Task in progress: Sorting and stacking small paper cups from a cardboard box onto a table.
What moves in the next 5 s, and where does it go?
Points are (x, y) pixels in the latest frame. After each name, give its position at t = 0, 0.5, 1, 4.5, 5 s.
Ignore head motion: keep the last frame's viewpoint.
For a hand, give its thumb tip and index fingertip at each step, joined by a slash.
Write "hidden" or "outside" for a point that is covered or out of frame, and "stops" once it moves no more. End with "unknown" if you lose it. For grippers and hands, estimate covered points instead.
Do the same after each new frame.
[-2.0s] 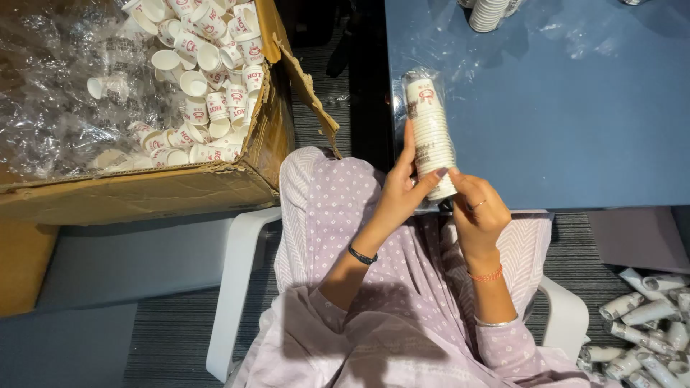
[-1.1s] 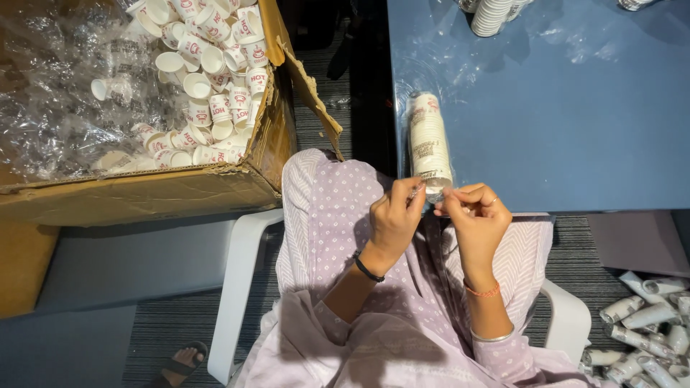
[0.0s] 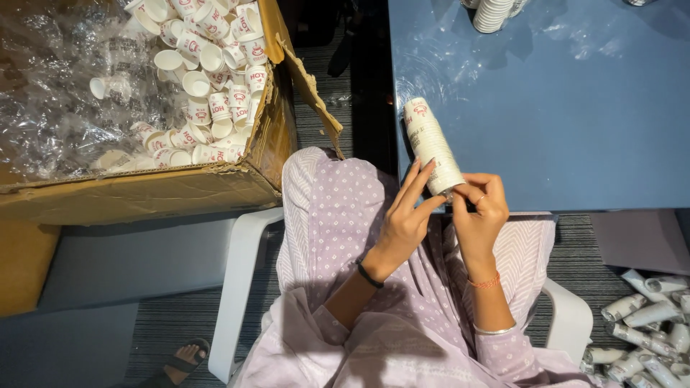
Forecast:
plastic-wrapped stack of paper cups: (432, 148) (430, 147) (454, 156) hidden hidden
crumpled clear plastic sleeves: (73, 97) (73, 97) (73, 97) (67, 118) (47, 128)
left hand: (432, 203)/(442, 195) (425, 194)/(420, 180) (425, 195)/(426, 194) (138, 103)/(112, 118) (187, 122)/(171, 107)
right hand: (457, 189)/(456, 183) (444, 189)/(456, 190) (444, 214)/(468, 177) unknown

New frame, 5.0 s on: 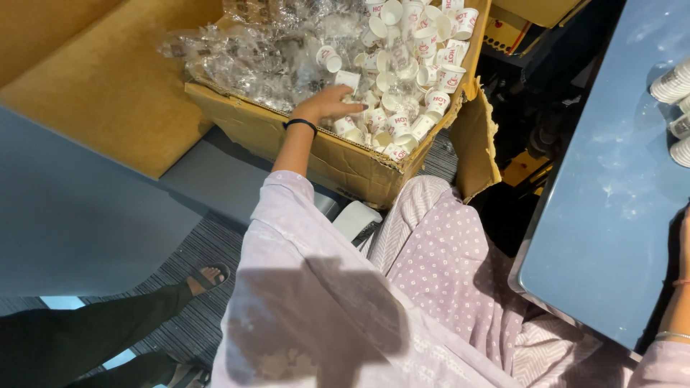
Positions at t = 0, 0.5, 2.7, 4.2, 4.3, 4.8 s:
left hand: (362, 106)/(353, 86) (343, 106)/(318, 90) (348, 26)/(351, 31) (472, 7)/outside (476, 18)/outside (449, 65)/(438, 44)

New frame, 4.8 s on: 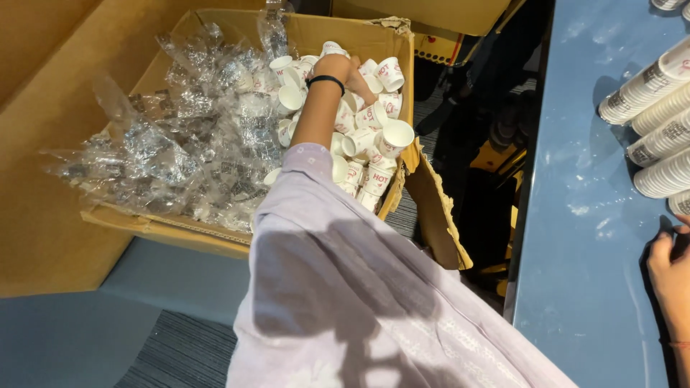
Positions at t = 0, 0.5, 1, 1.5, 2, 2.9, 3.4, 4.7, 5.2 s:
white paper cup with red print: hidden hidden hidden hidden hidden (566, 352) (598, 355) (590, 361) (590, 361)
pair of white paper cups: hidden hidden hidden hidden (316, 151) (521, 335) (507, 326) (620, 350) (607, 357)
left hand: (372, 97)/(356, 72) (340, 173)/(331, 159) (305, 130)/(285, 116) (303, 136)/(304, 154) (305, 172)/(305, 165) outside/(525, 369) (485, 337)/(500, 322) (513, 359)/(537, 338) (406, 320)/(420, 318)
right hand: (664, 236)/(677, 229) (670, 237)/(683, 221) (665, 239)/(676, 227) (652, 230)/(665, 220) (657, 235)/(672, 221) (577, 373)/(607, 349) (593, 372)/(614, 377) (601, 355)/(651, 355) (609, 358)/(671, 348)

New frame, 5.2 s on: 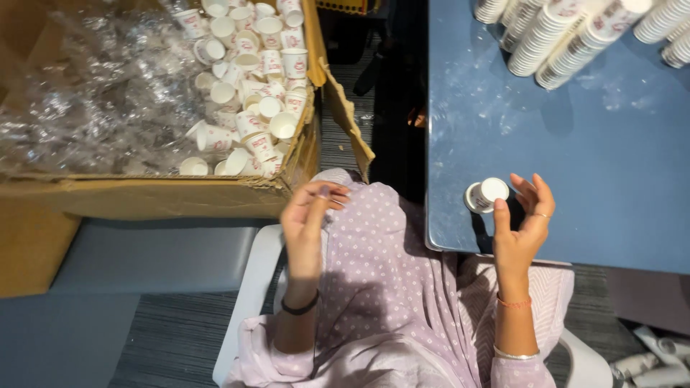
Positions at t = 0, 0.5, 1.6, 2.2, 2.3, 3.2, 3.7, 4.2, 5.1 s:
bunch of white paper cups: hidden hidden (266, 95) (443, 221) (449, 226) (424, 240) (423, 243) (434, 249) (449, 183)
left hand: (325, 191)/(337, 189) (266, 114)/(234, 79) (265, 101)/(258, 76) (441, 233)/(455, 195) (446, 241)/(461, 202) (431, 250)/(435, 217) (429, 247)/(432, 218) (434, 253)/(446, 228) (467, 194)/(455, 162)
right hand: (495, 200)/(531, 175) (502, 197)/(536, 179) (510, 202)/(539, 186) (435, 253)/(468, 228) (450, 255)/(474, 231) (490, 215)/(506, 182) (420, 290)/(420, 241) (436, 269)/(461, 232) (480, 204)/(507, 175)

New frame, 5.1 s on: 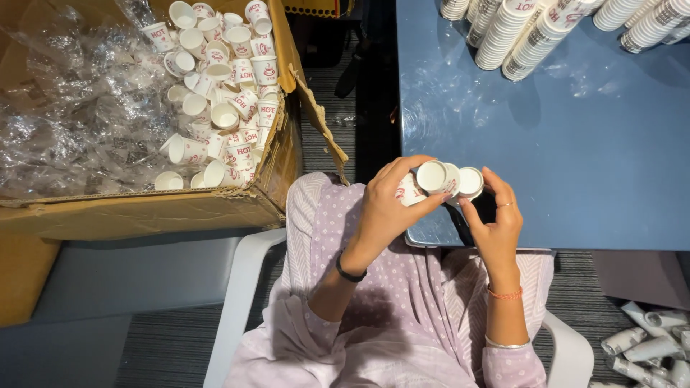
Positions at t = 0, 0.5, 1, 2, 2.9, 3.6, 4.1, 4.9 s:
bunch of white paper cups: (427, 182) (443, 179) (455, 165) (462, 175) stops
bunch of nested white paper cups: hidden hidden hidden hidden hidden (236, 95) (271, 113) (409, 200)
left hand: (444, 192)/(430, 161) (477, 199)/(446, 129) (462, 175)/(448, 146) (434, 189)/(445, 170) (201, 168)/(169, 143) (232, 117)/(223, 107) (285, 128)/(266, 138) (399, 208)/(411, 204)
right hand: (460, 201)/(483, 171) (450, 205)/(492, 162) (461, 195)/(477, 171) (478, 197)/(485, 161) (487, 195)/(494, 165) (485, 191)/(498, 168) (489, 205)/(501, 191) (481, 155)/(501, 137)

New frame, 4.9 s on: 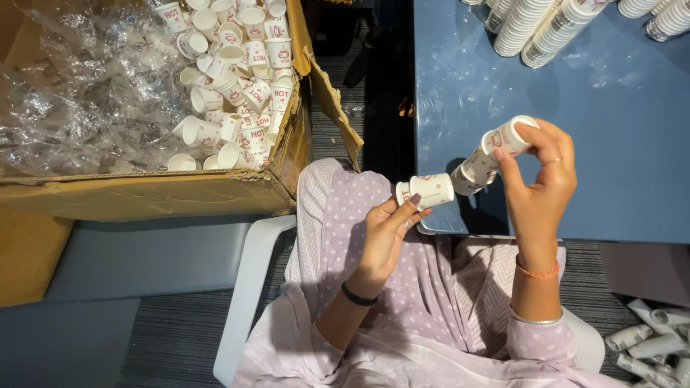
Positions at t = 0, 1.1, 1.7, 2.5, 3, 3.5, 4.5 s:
bunch of nested white paper cups: (426, 192) (427, 212) (486, 170) (477, 179) stops
left hand: (413, 201)/(425, 197) (412, 212)/(417, 200) (401, 208)/(425, 210) (234, 129)/(199, 91) (249, 99)/(217, 71) (255, 109)/(258, 77) (204, 80)/(199, 73)
right hand: (500, 148)/(523, 129) (467, 203)/(492, 184) (480, 179)/(497, 165) (516, 182)/(527, 155) (514, 184)/(522, 159) (530, 192)/(523, 176) (527, 193)/(518, 180)

